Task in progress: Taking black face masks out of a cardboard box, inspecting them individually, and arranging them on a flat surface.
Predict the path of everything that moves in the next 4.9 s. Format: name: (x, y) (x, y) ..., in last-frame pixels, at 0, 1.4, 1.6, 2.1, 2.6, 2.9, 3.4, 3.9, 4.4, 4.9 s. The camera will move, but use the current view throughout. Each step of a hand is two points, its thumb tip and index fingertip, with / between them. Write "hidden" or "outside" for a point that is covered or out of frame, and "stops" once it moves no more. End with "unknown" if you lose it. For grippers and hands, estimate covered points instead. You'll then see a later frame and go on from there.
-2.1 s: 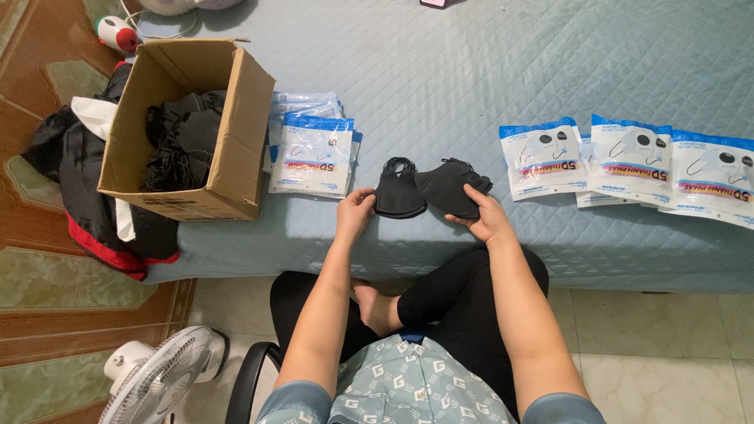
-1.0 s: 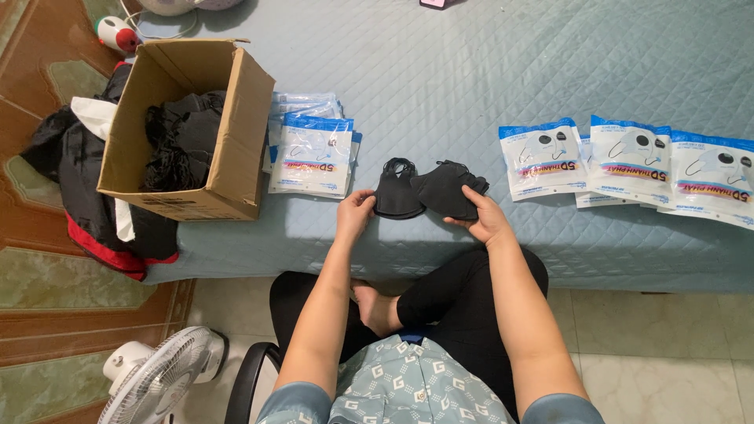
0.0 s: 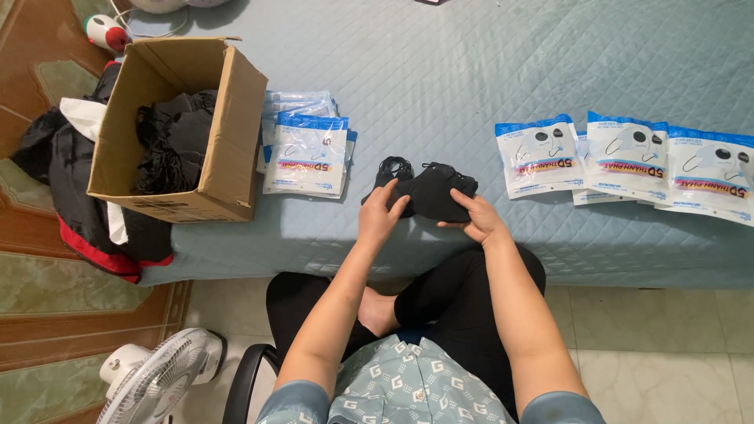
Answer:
bunch of black face masks: (443, 194) (460, 182) (457, 183) (456, 187) (454, 190) (453, 191) (448, 193) stops
black face mask: (424, 194) (396, 194) stops
left hand: (407, 198)/(396, 180) (370, 197)/(370, 190) (369, 197)/(369, 191) (370, 197)/(370, 192) (372, 200)/(371, 192) (372, 201)/(372, 193) (373, 197)/(372, 189) (418, 204)/(405, 184) (413, 202)/(412, 200) (418, 204)/(413, 202)
right hand: (454, 189)/(447, 188) (470, 178)/(464, 180) (464, 187)/(460, 179) (476, 172)/(458, 178) (492, 167)/(457, 179) (491, 169)/(458, 179) (484, 168)/(451, 180) (478, 170)/(444, 181) stops

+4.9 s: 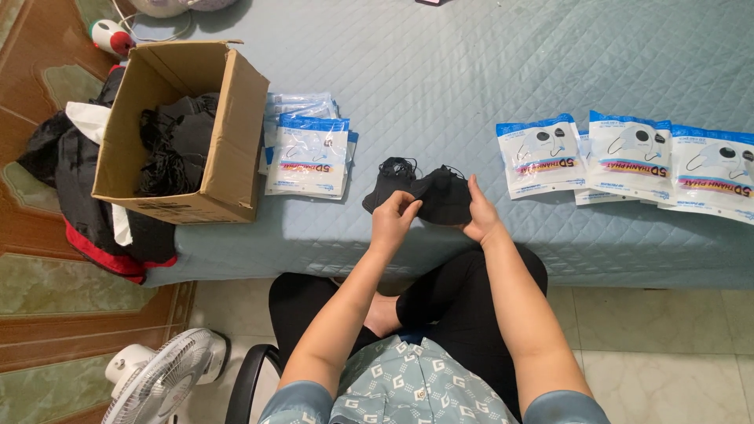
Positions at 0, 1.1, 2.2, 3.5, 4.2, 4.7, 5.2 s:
black face mask: (431, 193) (397, 194) stops
left hand: (419, 204)/(413, 202) (371, 199)/(372, 194) stops
right hand: (474, 173)/(443, 179) (498, 166)/(464, 176) stops

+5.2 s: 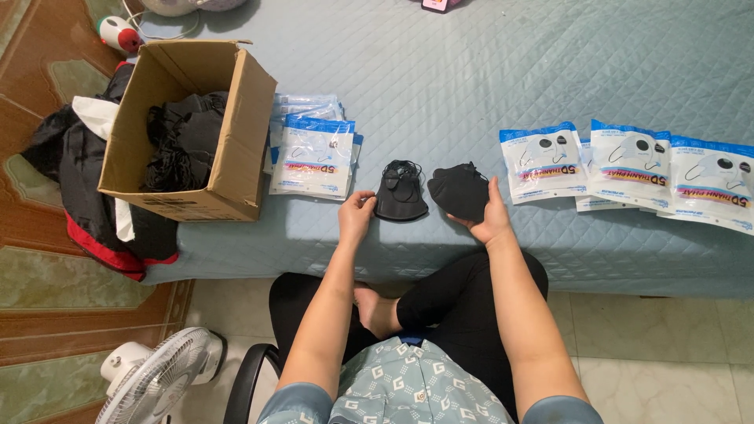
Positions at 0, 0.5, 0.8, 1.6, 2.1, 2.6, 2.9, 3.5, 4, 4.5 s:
black face mask: hidden hidden hidden (440, 199) (407, 184) (402, 195) stops
left hand: (374, 200)/(374, 196) (372, 200)/(368, 192) (383, 201)/(382, 194) (409, 207)/(409, 205) (375, 194)/(375, 187) (372, 202)/(372, 195) stops
right hand: (498, 170)/(465, 180) (496, 169)/(461, 179) (475, 176)/(449, 188) (461, 183)/(450, 190) (479, 174)/(463, 184) (484, 172)/(465, 184) stops

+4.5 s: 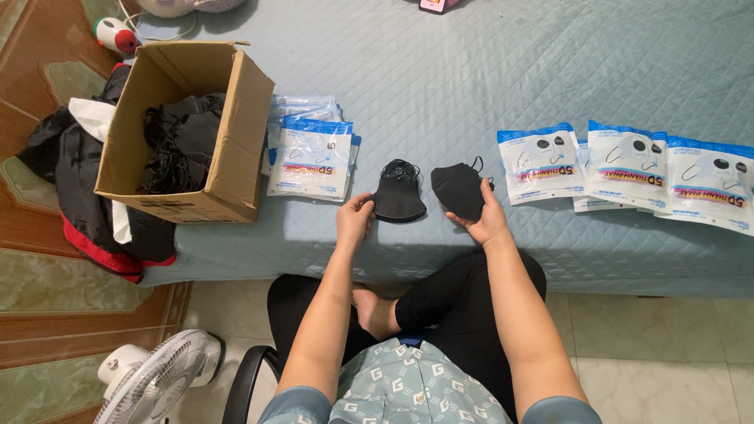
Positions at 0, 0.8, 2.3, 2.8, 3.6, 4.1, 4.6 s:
bunch of black face masks: (458, 192) (456, 193) (437, 205) (436, 205) (444, 201) (456, 188) (453, 189)
black face mask: hidden hidden hidden hidden (422, 200) (395, 194) (398, 198)
left hand: (370, 203)/(370, 197) (371, 204)/(370, 197) (410, 210)/(398, 190) (410, 211)/(401, 193) (394, 205)/(394, 205) (369, 203)/(368, 194) (370, 205)/(371, 196)
right hand: (487, 172)/(462, 184) (491, 172)/(460, 180) (454, 194)/(439, 205) (450, 194)/(438, 207) (455, 193)/(443, 199) (472, 180)/(462, 183) (472, 183)/(461, 186)

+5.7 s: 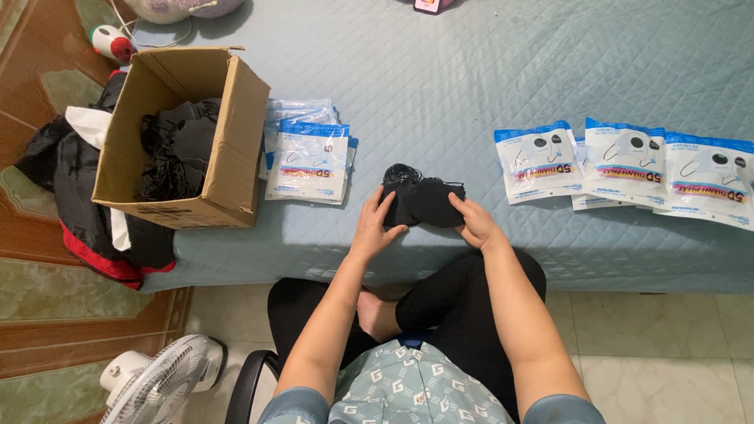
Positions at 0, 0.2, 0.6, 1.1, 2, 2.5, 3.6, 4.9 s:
bunch of black face masks: (437, 203) (437, 202) (445, 194) (451, 191) (440, 200) (433, 200) (455, 179) (458, 173)
left hand: (406, 227)/(394, 191) (406, 225)/(396, 194) (406, 224)/(396, 195) (406, 223)/(396, 195) (395, 205)/(387, 184) (408, 210)/(400, 189) (372, 193)/(372, 184) (372, 204)/(375, 194)
right hand: (454, 196)/(442, 194) (454, 194)/(441, 194) (463, 186)/(452, 185) (477, 176)/(455, 183) (459, 189)/(443, 195) (451, 192)/(439, 198) (480, 178)/(470, 176) (470, 182)/(475, 175)

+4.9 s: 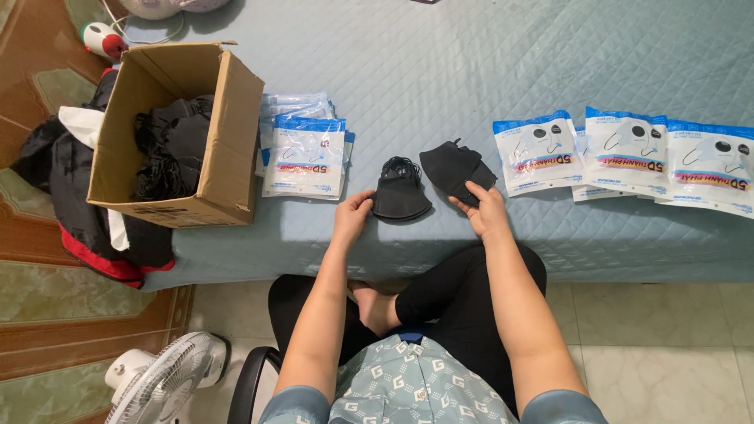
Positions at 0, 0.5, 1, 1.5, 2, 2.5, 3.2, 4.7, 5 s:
bunch of black face masks: (456, 172) (451, 178) (434, 195) (436, 199) (459, 177) (455, 179) (451, 184) (437, 190) (427, 199)
black face mask: hidden hidden hidden (417, 202) (402, 194) (401, 198) stops
left hand: (370, 203)/(374, 193) (372, 205)/(376, 197) (372, 196)/(373, 190) (391, 205)/(392, 201) (379, 197)/(377, 186) (376, 203)/(376, 193) (376, 205)/(377, 195) (370, 200)/(369, 192) (395, 202)/(389, 189)
right hand: (468, 180)/(473, 173) (464, 187)/(468, 179) (447, 200)/(447, 188) (443, 202)/(440, 193) (470, 179)/(469, 173) (467, 181)/(465, 174) (482, 173)/(461, 177) (454, 190)/(447, 186) (445, 200)/(438, 193)

